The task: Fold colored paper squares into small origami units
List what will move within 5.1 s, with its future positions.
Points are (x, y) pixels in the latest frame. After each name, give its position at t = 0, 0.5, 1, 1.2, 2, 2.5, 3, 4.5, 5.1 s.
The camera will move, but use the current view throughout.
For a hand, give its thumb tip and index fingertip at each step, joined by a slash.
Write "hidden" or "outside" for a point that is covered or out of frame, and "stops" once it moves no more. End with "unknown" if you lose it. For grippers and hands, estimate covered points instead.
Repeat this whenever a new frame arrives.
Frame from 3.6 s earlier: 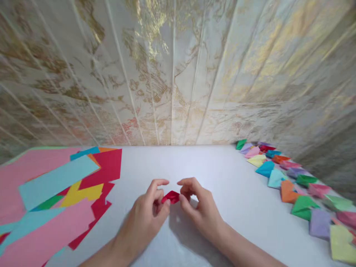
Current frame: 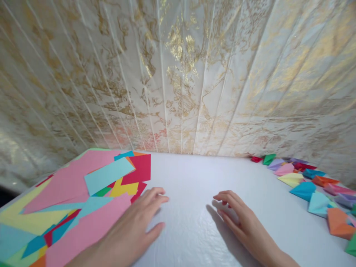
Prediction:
pink paper strips: (89, 230) (98, 227) (71, 189) (79, 210) (87, 216) (92, 219) (100, 219) stops
light blue paper strip: (89, 208) (89, 208) (89, 208) (89, 208) (69, 224) (48, 241) hidden (214, 234) (210, 219)
left hand: (156, 222)/(165, 205) (92, 228)/(96, 211) (75, 184)/(73, 182) (82, 203)/(82, 198) unknown
right hand: (222, 208)/(214, 201) (222, 206)/(216, 199) (222, 206)/(216, 197) (222, 207)/(216, 197) (223, 208)/(216, 197) (223, 208)/(216, 198) (224, 210)/(217, 198) (232, 240)/(223, 246) (217, 212)/(214, 210)

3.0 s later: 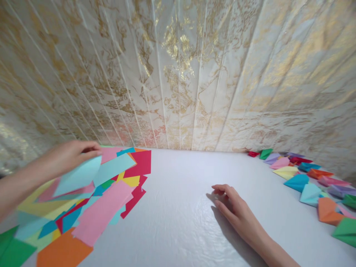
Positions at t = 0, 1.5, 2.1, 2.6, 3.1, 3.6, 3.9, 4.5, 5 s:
light blue paper strip: hidden (208, 217) (205, 204) (204, 204) (204, 206) (205, 203) (206, 204) (201, 204) (208, 209)
right hand: (218, 199)/(212, 189) (224, 225)/(216, 230) (212, 202)/(209, 200) (213, 201)/(206, 202) (213, 201)/(206, 202) (213, 213)/(205, 202) (214, 216)/(205, 201) (229, 218)/(206, 204) (224, 228)/(209, 211)

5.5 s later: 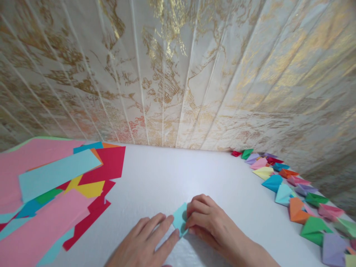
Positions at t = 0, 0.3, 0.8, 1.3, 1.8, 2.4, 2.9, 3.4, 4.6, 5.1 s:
light blue paper strip: (181, 220) (180, 220) (179, 216) (179, 216) (181, 212) (182, 214) (180, 212) (179, 213) (177, 210) (179, 209)
left hand: (173, 257)/(177, 234) (168, 264)/(175, 232) outside/(179, 231) (166, 260)/(178, 231) (169, 263)/(178, 232) outside/(177, 230) (167, 258)/(177, 222) (170, 263)/(178, 233) outside/(181, 229) outside/(182, 229)
right hand: (187, 226)/(185, 233) (183, 211)/(183, 216) (184, 206)/(182, 211) (183, 205)/(181, 210) (184, 218)/(176, 211) (197, 211)/(180, 196) (193, 213)/(182, 220) (189, 224)/(184, 228) (185, 212)/(188, 217) (187, 215)/(185, 211)

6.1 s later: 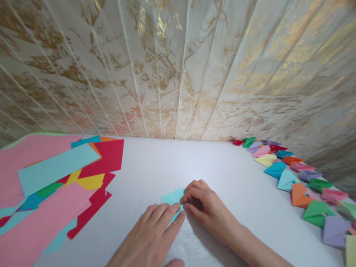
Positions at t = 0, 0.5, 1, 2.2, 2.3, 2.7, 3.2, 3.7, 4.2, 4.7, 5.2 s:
light blue paper strip: (174, 200) (176, 204) (175, 204) (178, 200) (179, 200) (179, 201) (178, 201) (175, 198) (177, 200) (183, 212) (177, 203)
left hand: (179, 257)/(185, 219) (169, 218)/(174, 217) (169, 217)/(173, 217) (170, 201)/(169, 209) (169, 201)/(168, 209) (170, 200)/(169, 207) (170, 199)/(171, 204) (156, 217)/(177, 211) (146, 216)/(164, 201) (166, 202)/(179, 206) (169, 212)/(181, 206)
right hand: (190, 205)/(184, 208) (183, 216)/(181, 206) (186, 204)/(180, 209) (185, 229)/(180, 227) (186, 229)/(180, 227) (186, 227)/(181, 228) (184, 228)/(179, 227) (185, 229)/(181, 229) (174, 229)/(171, 229) (198, 204)/(178, 204) (187, 211)/(180, 208)

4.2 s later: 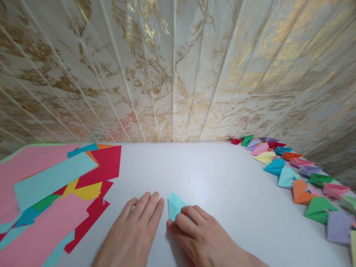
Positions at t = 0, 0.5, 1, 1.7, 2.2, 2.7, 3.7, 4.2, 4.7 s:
light blue paper strip: (176, 205) (183, 217) (177, 208) (177, 208) (174, 206) (173, 206) (176, 215) (175, 208) (173, 203)
left hand: (145, 224)/(163, 206) (165, 208)/(179, 211) (169, 218)/(181, 211) (170, 208)/(178, 213) (165, 204)/(165, 208) (163, 203)/(167, 199) (159, 207)/(168, 208) (164, 221)/(173, 214) (167, 206)/(164, 213)
right hand: (175, 236)/(172, 236) (198, 208)/(177, 210) (187, 216)/(180, 213) (180, 215)/(177, 212) (181, 203)/(182, 207) (179, 203)/(181, 202) (190, 205)/(185, 212) (193, 207)/(183, 211) (182, 196)/(185, 203)

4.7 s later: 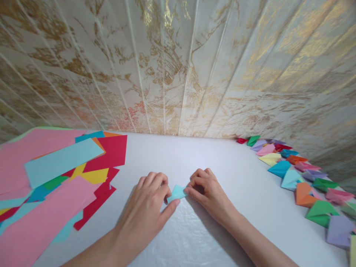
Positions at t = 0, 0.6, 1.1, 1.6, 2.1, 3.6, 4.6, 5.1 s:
left hand: (172, 196)/(169, 202) (170, 192)/(169, 198) (171, 193)/(177, 194) (168, 195)/(176, 194) (169, 202)/(177, 197) (189, 206)/(183, 178) (177, 194)/(174, 202) (175, 192)/(172, 200)
right hand: (186, 188)/(188, 195) (185, 187)/(189, 192) (184, 190)/(183, 189) (184, 194)/(181, 192) (188, 196)/(176, 191) (189, 198)/(175, 196) (181, 192)/(178, 192) (187, 194)/(179, 194)

